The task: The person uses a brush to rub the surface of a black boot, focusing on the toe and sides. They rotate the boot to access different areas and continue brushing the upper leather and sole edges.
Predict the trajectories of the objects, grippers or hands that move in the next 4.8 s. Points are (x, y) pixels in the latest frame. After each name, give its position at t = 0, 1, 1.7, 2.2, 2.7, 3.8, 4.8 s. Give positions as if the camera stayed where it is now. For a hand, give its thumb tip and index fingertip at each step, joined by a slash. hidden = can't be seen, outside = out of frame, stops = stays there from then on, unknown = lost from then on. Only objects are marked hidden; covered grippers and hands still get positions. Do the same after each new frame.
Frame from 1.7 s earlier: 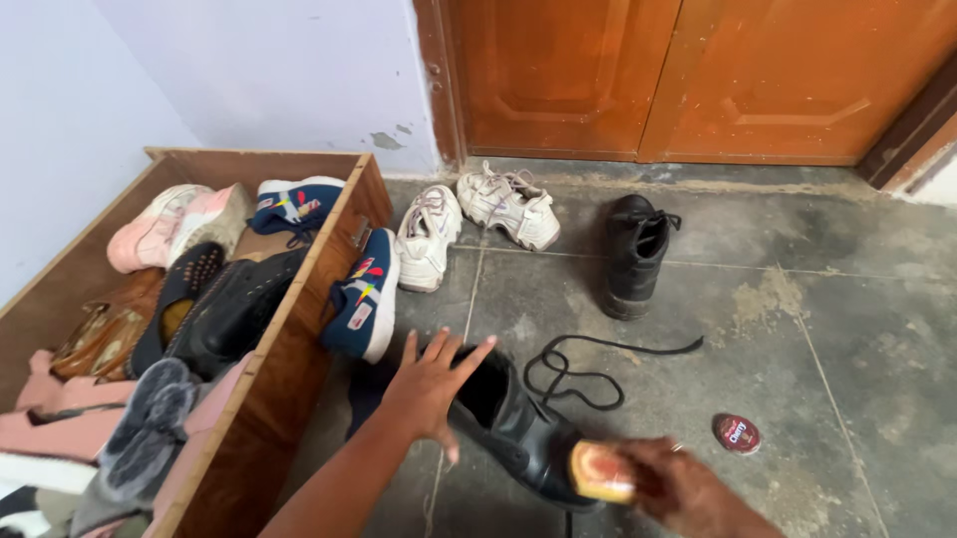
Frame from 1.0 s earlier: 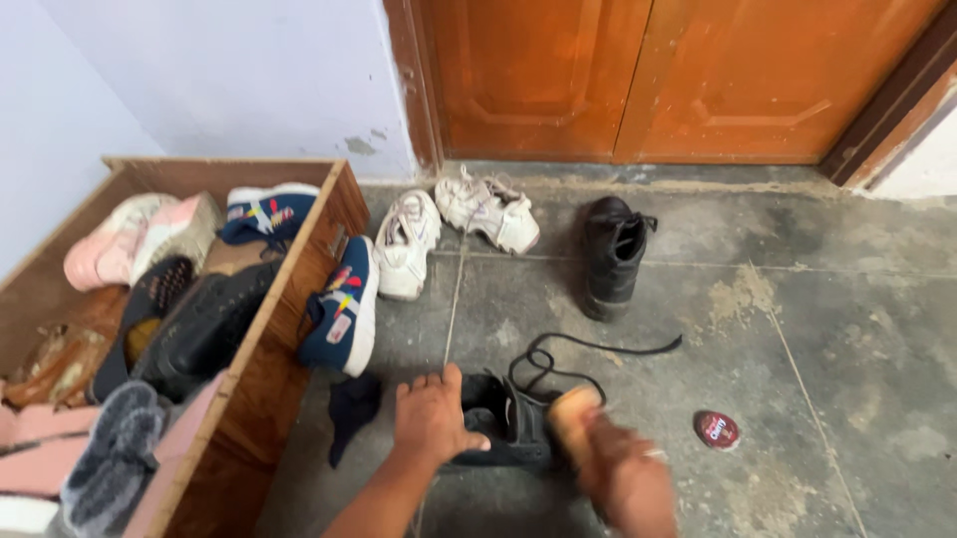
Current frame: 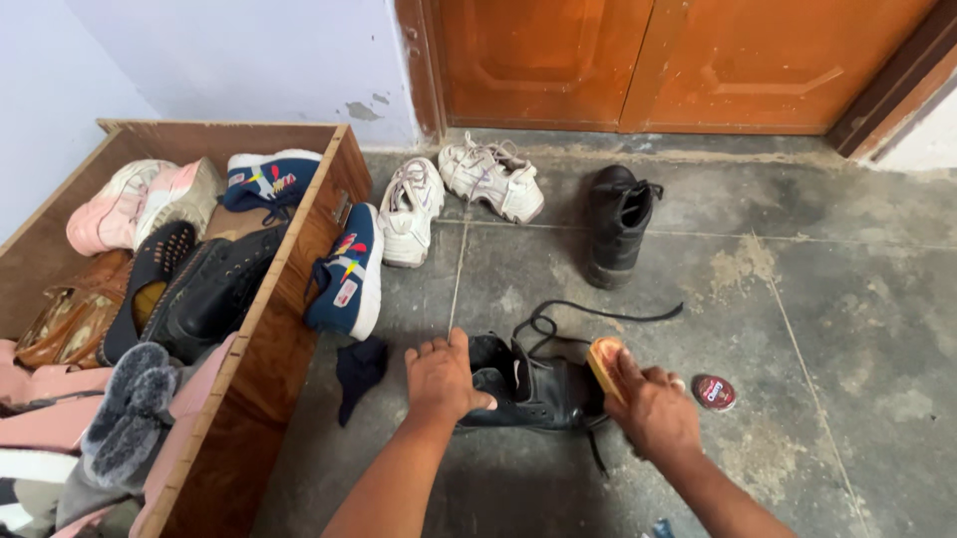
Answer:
black leather boot with loose lace: (520, 390) (496, 391) (506, 395) (501, 396) (512, 393) (480, 393) (510, 399)
wooden shoe brush: (612, 375) (534, 360) (568, 396) (556, 433) (583, 395) (523, 389) (580, 390)
right hand: (610, 406)/(623, 354) (551, 401)/(561, 341) (593, 439)/(575, 379) (549, 441)/(557, 379) (573, 394)/(584, 363) (537, 416)/(546, 359) (622, 410)/(599, 364)

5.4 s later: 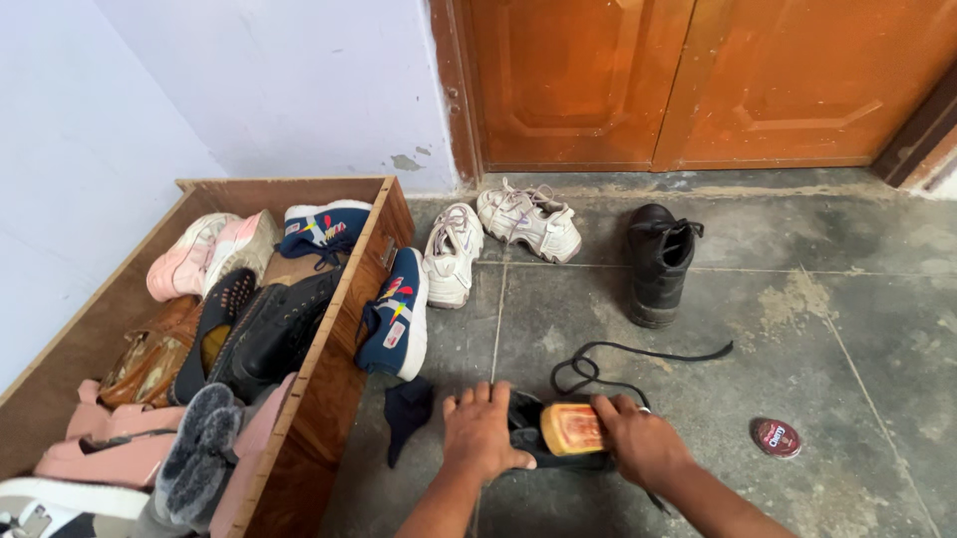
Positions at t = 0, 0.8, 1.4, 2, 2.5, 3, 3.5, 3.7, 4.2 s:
black leather boot with loose lace: (531, 430) (557, 434) (558, 427) (549, 428) (526, 419) (505, 473) (538, 425) (532, 413) (522, 415)
wooden shoe brush: (580, 429) (603, 398) (605, 390) (650, 376) (582, 398) (515, 425) (495, 413) (478, 398) (436, 405)
left hand: (529, 466)/(505, 389) (542, 413)/(526, 411) (560, 358)/(525, 379) (515, 400)/(513, 376) (494, 415)/(495, 421) (506, 441)/(526, 363) (509, 449)/(488, 391) (484, 421)/(465, 381) (463, 422)/(431, 396)
right hand: (603, 435)/(596, 381) (609, 445)/(621, 389) (607, 444)/(627, 395) (625, 419)/(639, 376) (578, 441)/(597, 391) (524, 460)/(529, 394) (559, 455)/(565, 396) (577, 439)/(581, 399) (591, 453)/(579, 402)

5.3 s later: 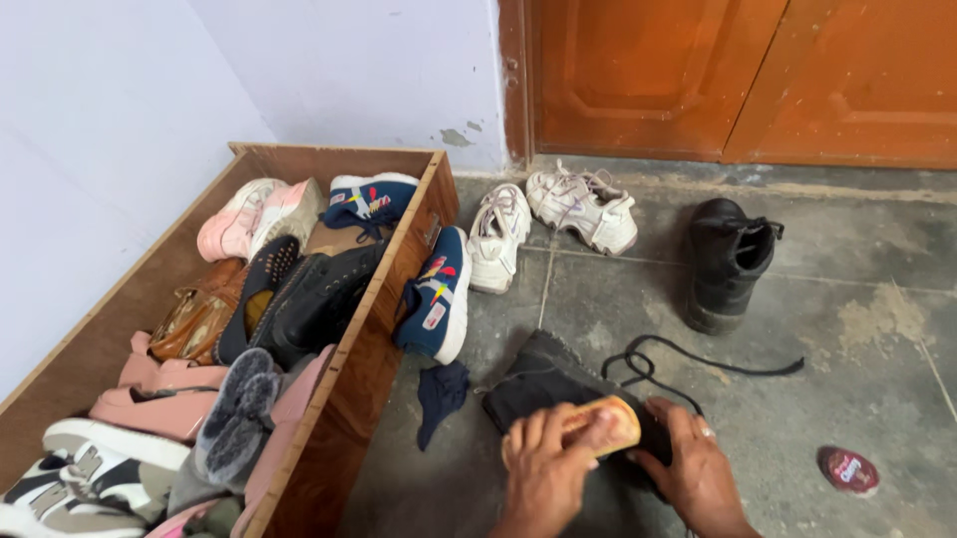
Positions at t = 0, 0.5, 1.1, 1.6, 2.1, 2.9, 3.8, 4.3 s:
black leather boot with loose lace: (550, 392) (619, 427) (584, 407) (576, 402) (587, 409) (562, 377) (574, 408) (593, 408)
wooden shoe brush: (595, 429) (594, 402) (519, 350) (489, 377) (520, 371) (592, 417) (488, 408) (541, 412)
left hand: (587, 467)/(603, 424) (585, 433)/(592, 386) (533, 376)/(516, 333) (502, 394)/(488, 351) (531, 395)/(519, 351) (577, 461)/(574, 413) (508, 397)/(488, 375) (550, 453)/(536, 399)

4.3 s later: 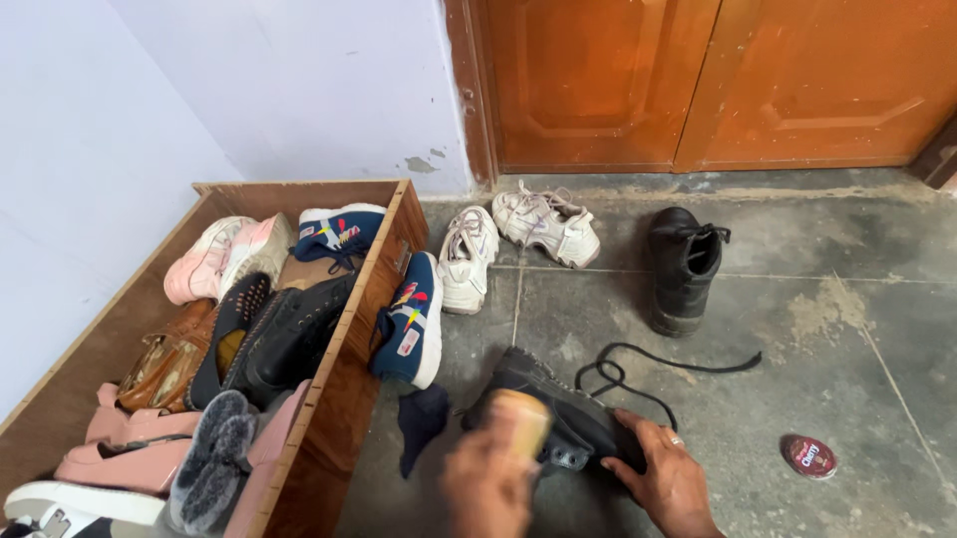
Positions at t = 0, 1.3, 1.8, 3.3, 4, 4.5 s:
black leather boot with loose lace: (565, 421) (549, 420) (554, 421) (539, 387) (542, 411) (591, 398)
wooden shoe brush: (514, 429) (482, 377) (484, 378) (738, 310) (751, 384) (754, 428)
left hand: (526, 469)/(508, 417) (495, 397)/(477, 355) (498, 400)/(489, 353) (518, 253)/(513, 233) (445, 431)/(455, 398) (490, 377)/(506, 355)
right hand: (606, 460)/(620, 405) (607, 468)/(618, 409) (607, 467)/(618, 407) (773, 288)/(701, 281) (780, 362)/(723, 368) (780, 404)/(725, 411)

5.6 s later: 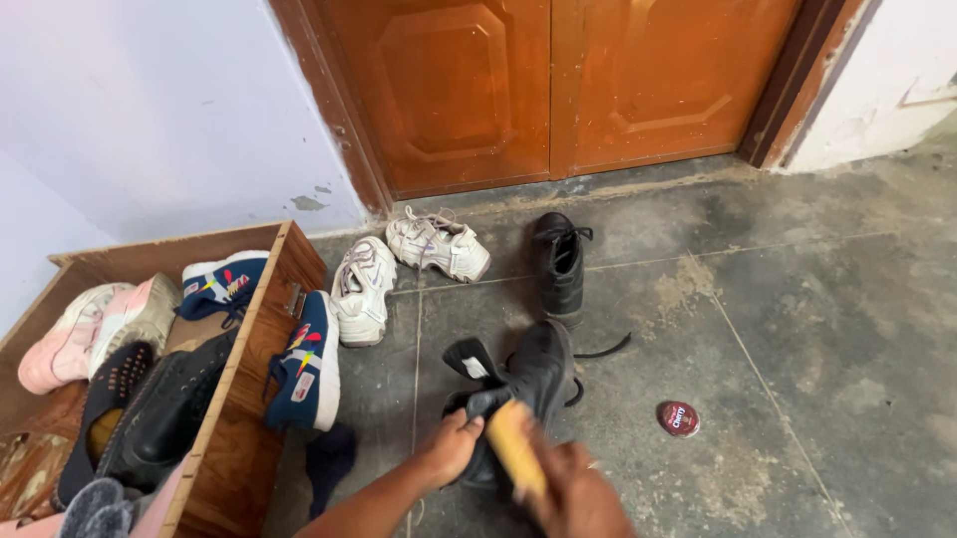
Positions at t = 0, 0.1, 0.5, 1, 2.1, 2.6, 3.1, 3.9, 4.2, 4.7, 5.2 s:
black leather boot with loose lace: (523, 389) (526, 398) (514, 408) (517, 400) (498, 421) (502, 416) (507, 407) (479, 371) (475, 393) (509, 404) (476, 391)
wooden shoe brush: (517, 450) (513, 444) (503, 461) (507, 452) (539, 370) (537, 372) (525, 359) (573, 351) (560, 390) (556, 359) (544, 362)
left hand: (476, 418)/(471, 417) (468, 421)/(461, 423) (458, 413)/(474, 428) (452, 404)/(482, 431) (443, 395)/(456, 420) (469, 399)/(475, 417) (481, 377)/(486, 371) (471, 378)/(453, 363) (467, 384)/(455, 353) (513, 416)/(506, 381) (467, 407)/(471, 385)
right hand: (525, 479)/(534, 422) (525, 486)/(521, 421) (528, 493)/(507, 435) (533, 486)/(515, 429) (542, 396)/(542, 344) (539, 402)/(547, 354) (535, 383)/(536, 331) (577, 360)/(581, 311) (560, 396)/(567, 339) (553, 387)/(557, 323) (569, 394)/(534, 328)

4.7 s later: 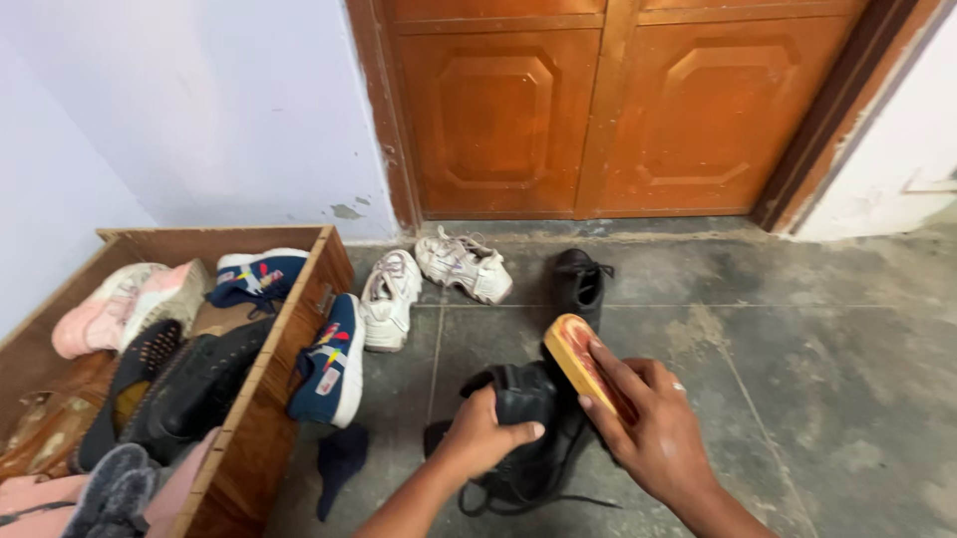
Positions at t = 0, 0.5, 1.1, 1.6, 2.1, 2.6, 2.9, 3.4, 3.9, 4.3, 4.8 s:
black leather boot with loose lace: (532, 418) (500, 404) (496, 414) (493, 409) (500, 409) (475, 393) (468, 412) (453, 382) (440, 367) (482, 393) (464, 391)
wooden shoe brush: (591, 377) (579, 378) (535, 367) (568, 352) (579, 355) (518, 341) (434, 357) (496, 325) (535, 332) (505, 334) (471, 340)
left hand: (535, 431)/(530, 397) (489, 418)/(493, 398) (474, 418)/(472, 394) (480, 425)/(480, 405) (474, 428)/(474, 409) (454, 408)/(457, 393) (457, 398)/(457, 380) (430, 387)/(432, 366) (421, 381)/(426, 363) (456, 406)/(461, 390) (451, 395)/(455, 379)
right hand: (586, 402)/(594, 343) (599, 411)/(573, 345) (565, 387)/(533, 341) (584, 380)/(545, 327) (606, 379)/(570, 326) (548, 362)/(511, 322) (461, 372)/(441, 332) (513, 353)/(493, 303) (541, 363)/(521, 306) (525, 358)/(507, 316) (497, 368)/(483, 320)

